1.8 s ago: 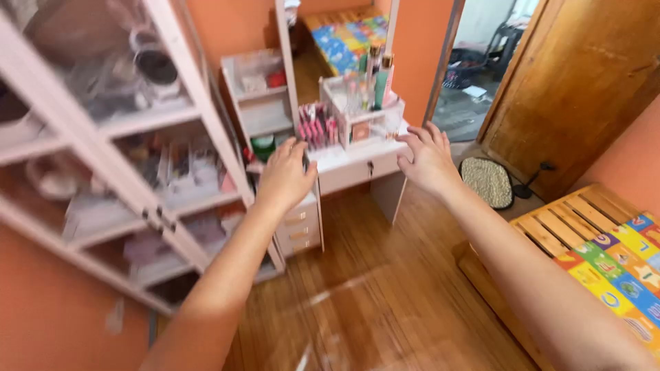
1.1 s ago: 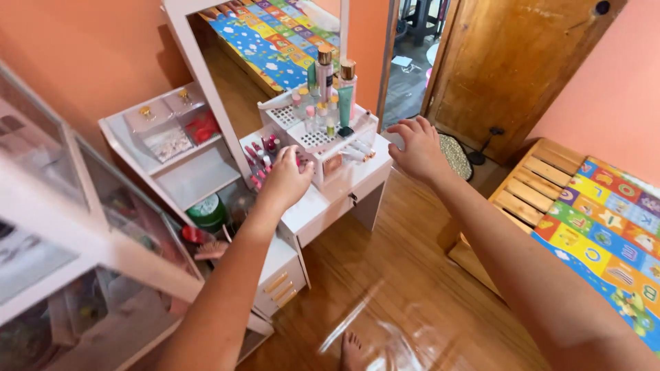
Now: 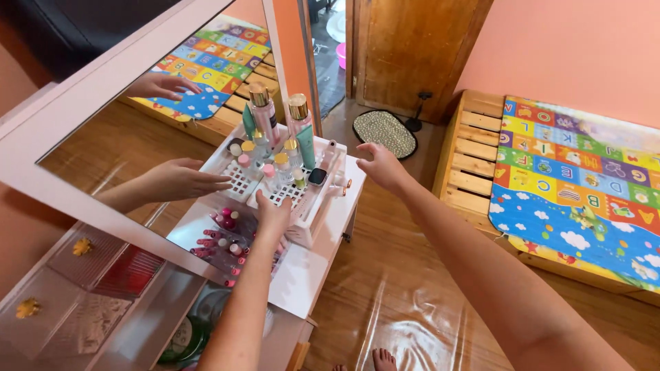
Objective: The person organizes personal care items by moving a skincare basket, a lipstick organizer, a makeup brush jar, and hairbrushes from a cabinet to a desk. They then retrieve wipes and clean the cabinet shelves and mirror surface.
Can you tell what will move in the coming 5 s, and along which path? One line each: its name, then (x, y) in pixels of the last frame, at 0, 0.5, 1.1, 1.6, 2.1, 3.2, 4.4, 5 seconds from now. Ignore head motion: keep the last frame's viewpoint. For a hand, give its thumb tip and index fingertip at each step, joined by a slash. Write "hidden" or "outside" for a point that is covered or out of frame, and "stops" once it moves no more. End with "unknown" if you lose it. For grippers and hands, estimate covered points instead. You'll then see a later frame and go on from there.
white two-tier skincare basket: (302, 190) (302, 190) (356, 185) (356, 199) (357, 202) (374, 204) (587, 321) outside
left hand: (292, 199)/(263, 190) (327, 191)/(302, 186) (330, 204)/(329, 212) (326, 208)/(323, 217) (334, 256)/(314, 226) (355, 257)/(326, 231) (486, 317)/(480, 308) outside
right hand: (355, 163)/(357, 148) (405, 146)/(415, 134) (403, 154)/(405, 147) (404, 171)/(410, 171) (406, 197)/(405, 181) (420, 209)/(417, 208) outside outside

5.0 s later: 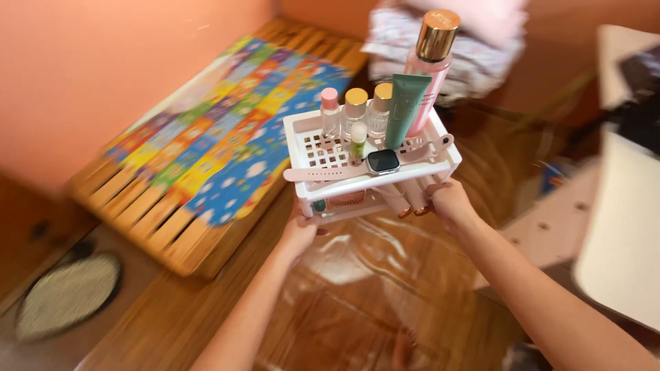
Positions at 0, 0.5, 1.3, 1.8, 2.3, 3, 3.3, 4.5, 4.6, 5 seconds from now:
white two-tier skincare basket: (369, 162) (532, 162) outside outside outside outside outside hidden hidden hidden
left hand: (323, 215)/(300, 185) (461, 189)/(451, 156) (593, 191)/(608, 183) (606, 188)/(615, 188) (638, 186)/(640, 185) (627, 189)/(627, 178) (624, 211)/(620, 195) outside outside outside
right hand: (423, 192)/(422, 183) (585, 217)/(582, 206) outside (650, 302)/(656, 298) outside outside outside outside outside outside

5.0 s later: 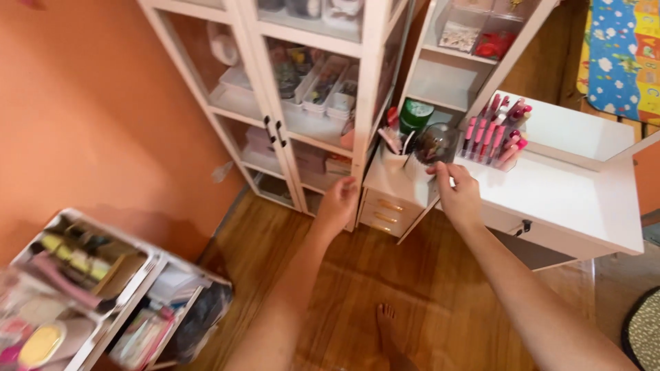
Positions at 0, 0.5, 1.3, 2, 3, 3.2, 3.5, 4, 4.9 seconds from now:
clear lipstick organizer: (492, 141) (492, 141) (492, 141) (476, 160) (475, 164) (476, 157) (477, 161) (494, 264) outside
left hand: (357, 189)/(354, 181) (410, 148)/(411, 143) (453, 163)/(449, 158) (459, 190)/(465, 185) (447, 203)/(461, 187) (448, 193)/(462, 177) (451, 186)/(461, 179) (464, 270)/(467, 274) outside
right hand: (440, 165)/(430, 173) (475, 151)/(469, 164) (517, 197)/(523, 206) (500, 210)/(511, 211) (484, 211)/(497, 209) (483, 207)/(493, 207) (483, 220)/(495, 225) (491, 338)/(509, 354) outside

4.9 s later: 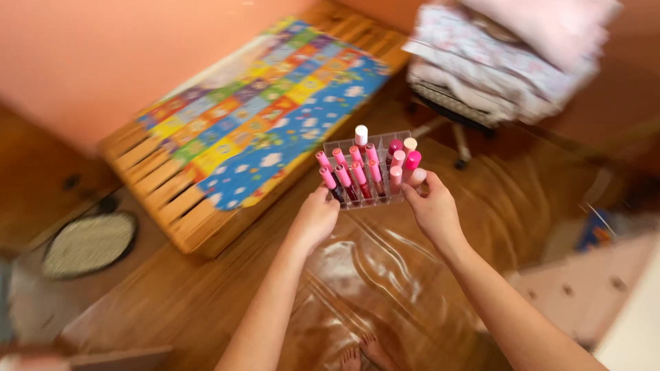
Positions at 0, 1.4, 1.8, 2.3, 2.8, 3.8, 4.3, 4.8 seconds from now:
clear lipstick organizer: (368, 171) outside outside outside outside outside outside hidden
left hand: (339, 199)/(337, 187) (644, 325)/(654, 300) outside (648, 316)/outside (652, 332)/outside (562, 173)/(583, 170) (314, 197)/(320, 187) outside
right hand: (402, 189)/(412, 174) outside outside outside outside outside (477, 178)/(470, 157) (245, 265)/(216, 261)

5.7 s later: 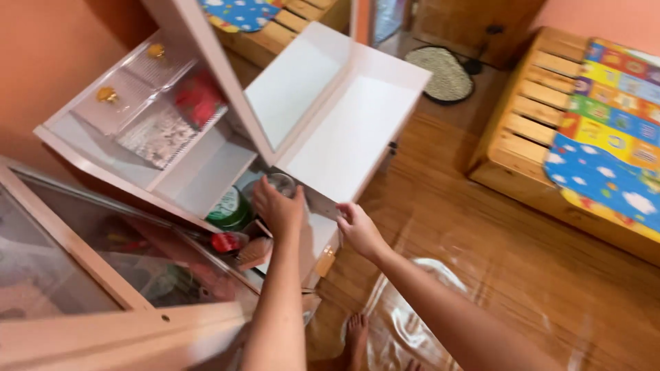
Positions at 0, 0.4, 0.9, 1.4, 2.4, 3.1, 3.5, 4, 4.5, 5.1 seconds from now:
clear domed makeup brush jar: (278, 192) (289, 185) (314, 201) (299, 195) (341, 179) outside outside outside hidden hidden
left hand: (301, 190)/(264, 176) (306, 186)/(265, 164) (322, 194)/(272, 170) (263, 197)/(269, 202) (310, 199)/(311, 188) outside outside unknown
right hand: (338, 219)/(336, 206) (329, 218)/(326, 214) (318, 227)/(330, 197) (305, 221)/(316, 189) (352, 219)/(376, 169) outside outside unknown

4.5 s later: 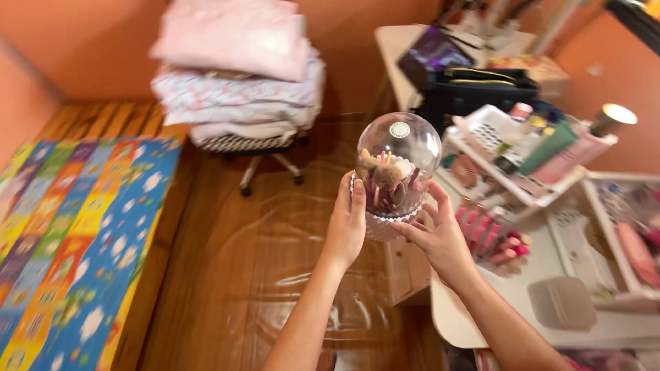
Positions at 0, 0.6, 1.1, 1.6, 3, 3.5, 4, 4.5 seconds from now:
clear domed makeup brush jar: (395, 175) (429, 169) (432, 191) (462, 206) (464, 205) (464, 205) hidden hidden
left hand: (362, 176)/(357, 165) (401, 157)/(403, 153) (408, 170)/(412, 171) (433, 183)/(441, 183) (453, 224)/(465, 221) outside outside outside
right hand: (386, 227)/(428, 182) (408, 205)/(460, 190) (410, 221)/(459, 212) (429, 236)/(483, 229) (507, 301)/(545, 288) outside unknown

